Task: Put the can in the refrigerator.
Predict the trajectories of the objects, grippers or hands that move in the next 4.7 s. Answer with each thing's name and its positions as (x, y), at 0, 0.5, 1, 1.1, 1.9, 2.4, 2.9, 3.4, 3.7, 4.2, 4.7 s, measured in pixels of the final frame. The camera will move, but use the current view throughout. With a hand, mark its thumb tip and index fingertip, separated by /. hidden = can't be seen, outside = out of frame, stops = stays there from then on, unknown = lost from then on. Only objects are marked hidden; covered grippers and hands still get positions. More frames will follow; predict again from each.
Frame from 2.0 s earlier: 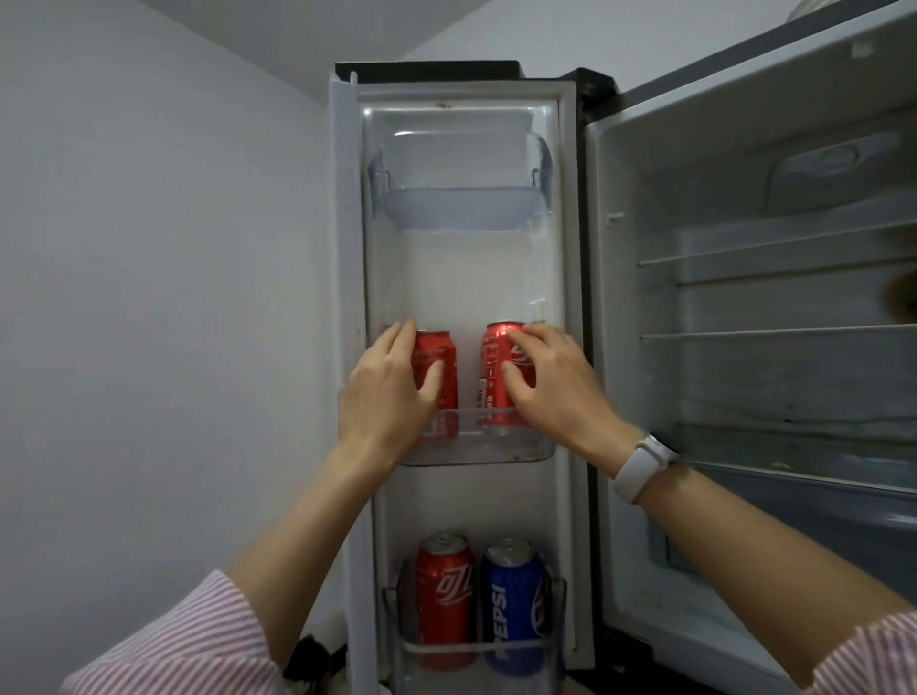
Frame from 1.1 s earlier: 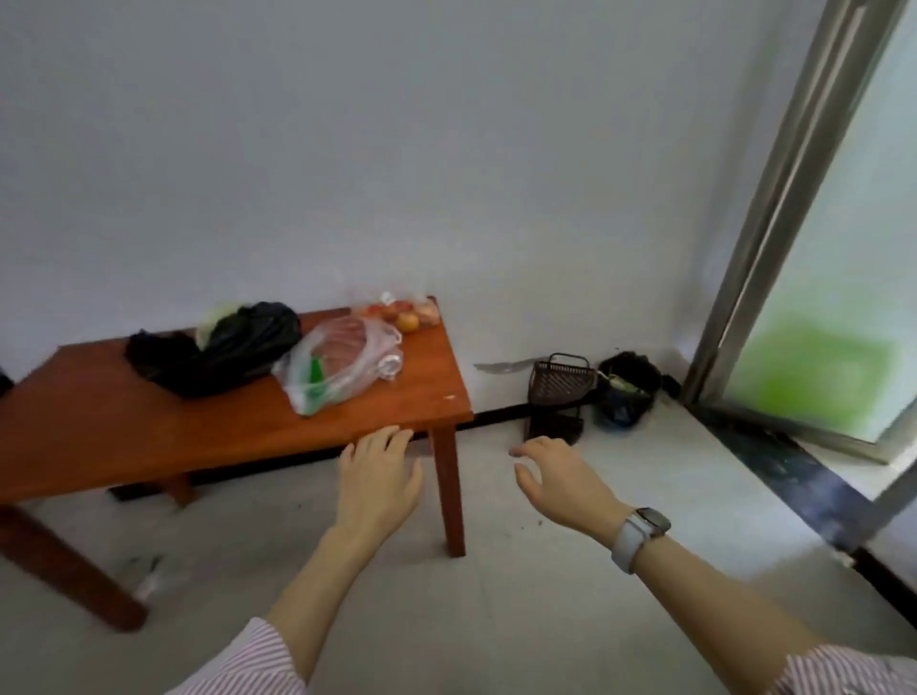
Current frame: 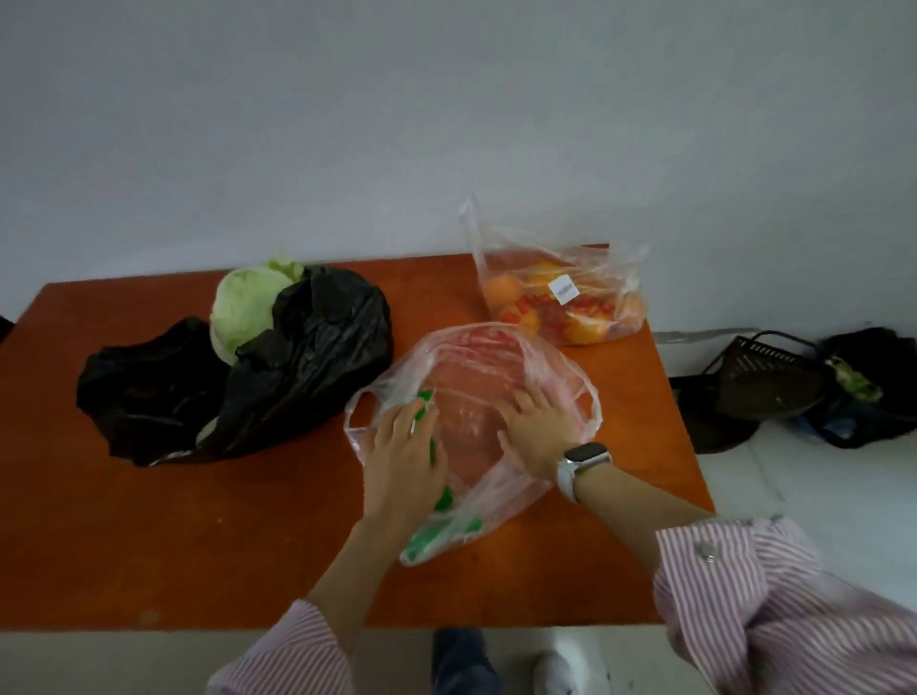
red cola can: (572, 439) (566, 410) (545, 420) (543, 417) (548, 439) (550, 441) (558, 400) (636, 426) outside hidden hidden
green and clear food packet: (437, 494) (437, 494) (437, 494) (437, 494) (450, 483) (454, 453) (450, 295) (483, 314) outside hidden hidden
clear plastic shopping bag with red print: (473, 427) (482, 452) (473, 444) (472, 453) (472, 453) (472, 453) (472, 453) (472, 453) (472, 453) hidden hidden
left hand: (435, 454)/(432, 420) (518, 387)/(528, 356) (489, 377)/(501, 355) (472, 389)/(486, 351) (444, 482)/(472, 462) (464, 424)/(455, 432) (417, 245)/(421, 255) (435, 263)/(432, 278) (652, 564)/(672, 600) unknown
right hand: (499, 425)/(497, 390) (552, 411)/(578, 372) (515, 428)/(550, 382) (510, 428)/(545, 377) (520, 455)/(558, 407) (524, 454)/(566, 396) (526, 401)/(580, 356) (617, 436)/(690, 396) outside unknown

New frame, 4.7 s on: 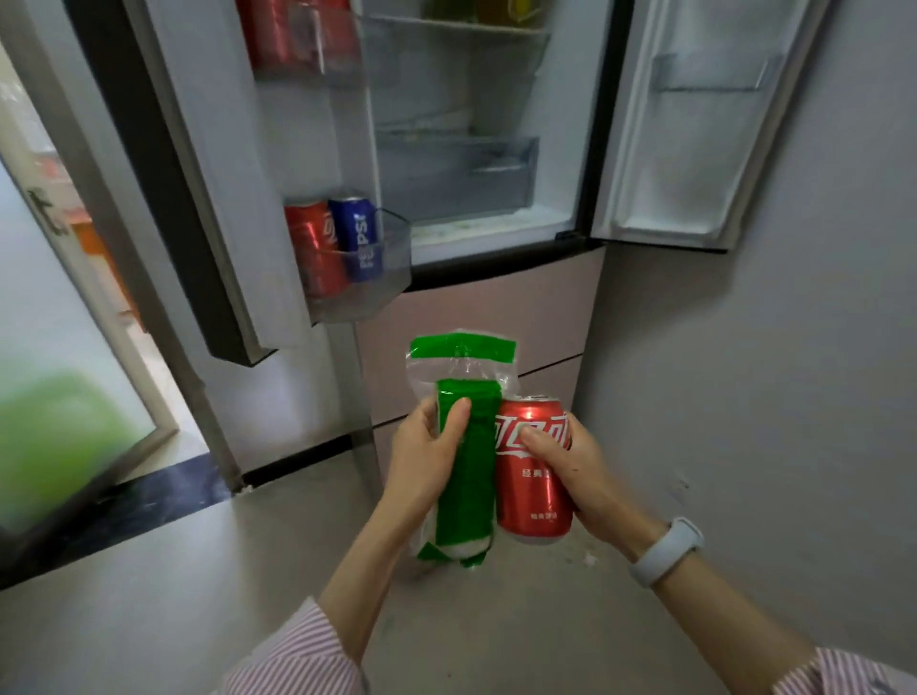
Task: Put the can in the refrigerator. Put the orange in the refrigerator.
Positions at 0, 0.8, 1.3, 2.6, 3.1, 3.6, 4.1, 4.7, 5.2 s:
red cola can: (533, 467) (767, 30) (722, 40) (712, 25) hidden hidden hidden hidden hidden
green and clear food packet: (461, 449) (641, 59) (642, 24) (547, 15) outside (446, 10) (433, 11) (455, 10) hidden
left hand: (465, 404)/(474, 402) (628, 25)/(634, 34) outside (544, 12)/(543, 13) (443, 7)/outside (406, 15)/(390, 3) (404, 17)/outside (430, 91)/(413, 70) (453, 333)/(431, 332)
right hand: (507, 439)/(515, 419) (759, 3)/outside (702, 18)/(723, 8) (536, 37)/(537, 13) outside (450, 17)/(450, 12) (440, 10)/(433, 15) (478, 82)/(470, 72) (492, 301)/(476, 311)

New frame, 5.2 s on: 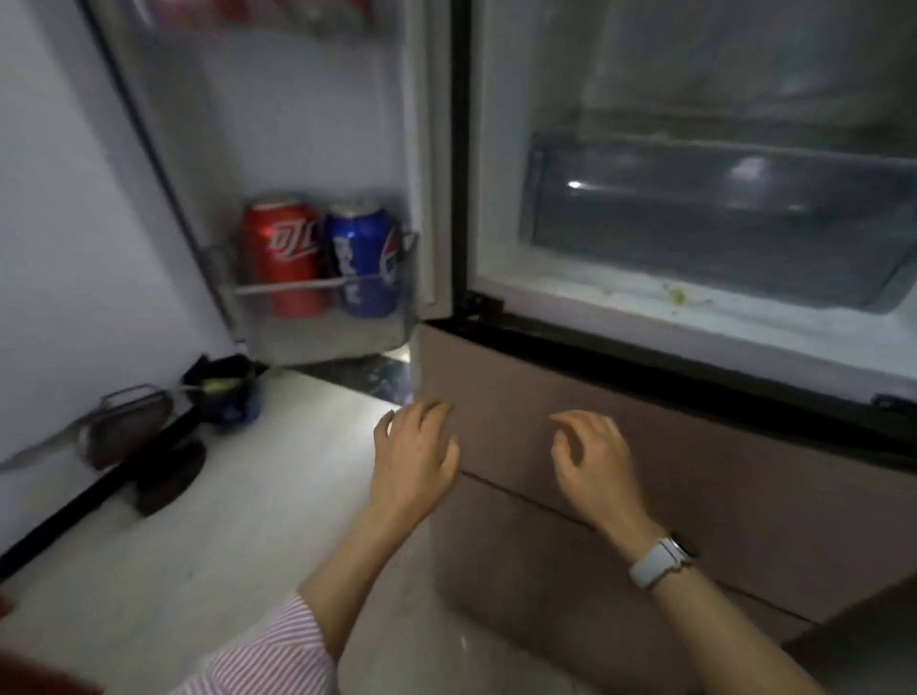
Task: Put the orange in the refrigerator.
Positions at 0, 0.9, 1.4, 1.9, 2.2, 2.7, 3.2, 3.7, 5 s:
left hand: (445, 443)/(442, 418) outside outside outside outside outside outside outside outside
right hand: (551, 439)/(542, 431) outside outside outside outside outside outside outside outside

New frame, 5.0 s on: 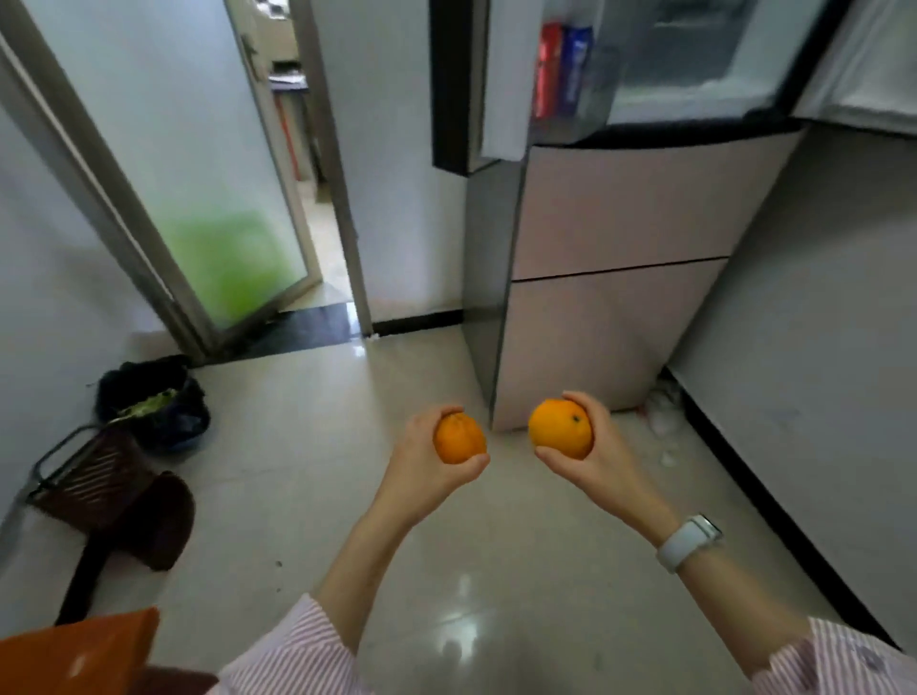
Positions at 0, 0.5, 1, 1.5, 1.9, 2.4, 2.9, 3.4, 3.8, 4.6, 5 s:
speckled orange: (458, 437) (716, 261) (722, 12) outside outside outside outside outside outside (590, 68) (599, 55)
yellowish orange: (560, 428) (827, 283) (803, 36) outside outside outside outside outside outside (639, 59) (647, 51)
clear plastic fridge drawer: (688, 43) (688, 43) (688, 43) (688, 43) (688, 43) outside (679, 17) (675, 54) stops
left hand: (498, 452)/(473, 399) (736, 272)/(723, 233) (737, 19)/outside outside outside outside outside outside outside (610, 67)/(598, 50) (628, 40)/(625, 28)
right hand: (545, 449)/(569, 391) (786, 298)/(814, 261) (764, 64)/(794, 29) outside outside (668, 2)/outside outside outside outside (640, 66)/(627, 51) (653, 38)/(637, 31)

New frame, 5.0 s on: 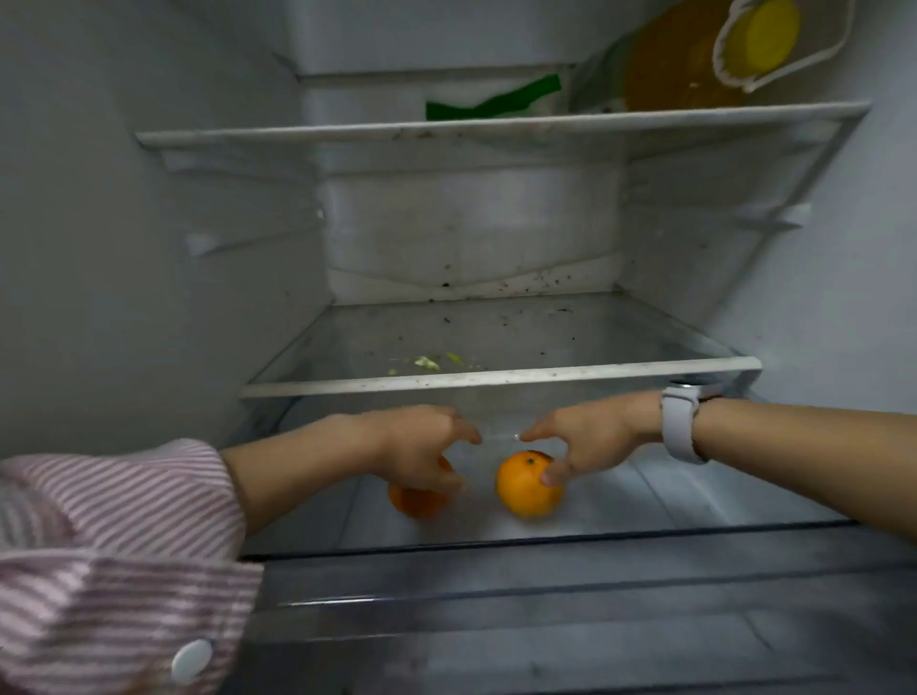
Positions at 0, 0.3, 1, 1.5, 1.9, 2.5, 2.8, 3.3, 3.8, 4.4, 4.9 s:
left hand: (471, 477)/(482, 427) (479, 391)/(480, 364) unknown
right hand: (531, 474)/(515, 429) (534, 415)/(538, 415) unknown

